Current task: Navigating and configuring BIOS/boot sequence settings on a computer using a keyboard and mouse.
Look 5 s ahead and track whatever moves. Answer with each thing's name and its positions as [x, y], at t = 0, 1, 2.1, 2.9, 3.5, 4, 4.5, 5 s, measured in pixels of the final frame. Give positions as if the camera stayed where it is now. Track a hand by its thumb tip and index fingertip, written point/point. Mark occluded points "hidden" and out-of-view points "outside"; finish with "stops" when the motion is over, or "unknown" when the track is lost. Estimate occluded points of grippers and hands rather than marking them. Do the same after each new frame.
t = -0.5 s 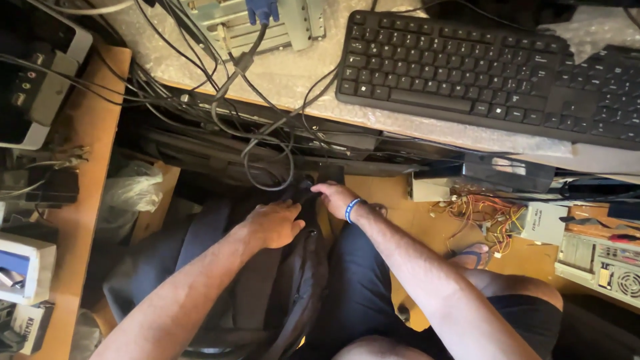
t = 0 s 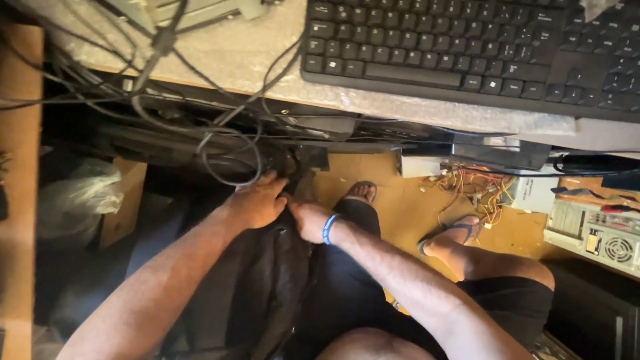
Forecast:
black backpack: [245, 275] [236, 282] [232, 288] [213, 290] [209, 310] [223, 298] [223, 287] [223, 286]
thin black cable: [272, 115] [294, 131] [285, 126] [285, 126] [285, 126] [285, 126] [288, 129] [290, 133]
left hand: [287, 197]/[284, 184] [281, 197]/[271, 177] [268, 210]/[260, 196] [247, 251]/[251, 220] [235, 268]/[234, 239] [250, 253]/[245, 226] [259, 233]/[250, 208] [219, 184]/[209, 139]
right hand: [294, 220]/[282, 202] [290, 156]/[296, 151] [312, 198]/[311, 181] [282, 262]/[276, 233] [267, 271]/[261, 241] [278, 245]/[277, 232] [293, 158]/[298, 139] [301, 162]/[307, 157]

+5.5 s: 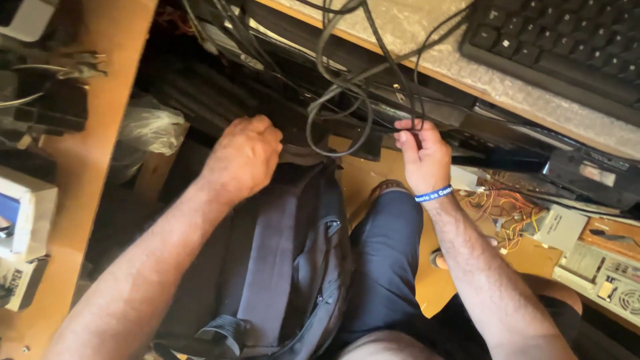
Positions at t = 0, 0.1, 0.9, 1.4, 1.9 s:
thin black cable: [420, 108] [420, 107] [409, 102] stops
black cable with silver plug: hidden hidden [282, 91] [231, 87] [268, 166]
left hand: [281, 149]/[279, 141] [285, 133]/[279, 122] [297, 86]/[299, 95] [275, 109]/[288, 120] [314, 183]/[327, 176]
right hand: [405, 132]/[401, 125] [406, 131]/[401, 122] [424, 185]/[422, 173] [389, 179]/[383, 167] [319, 156]/[318, 143]

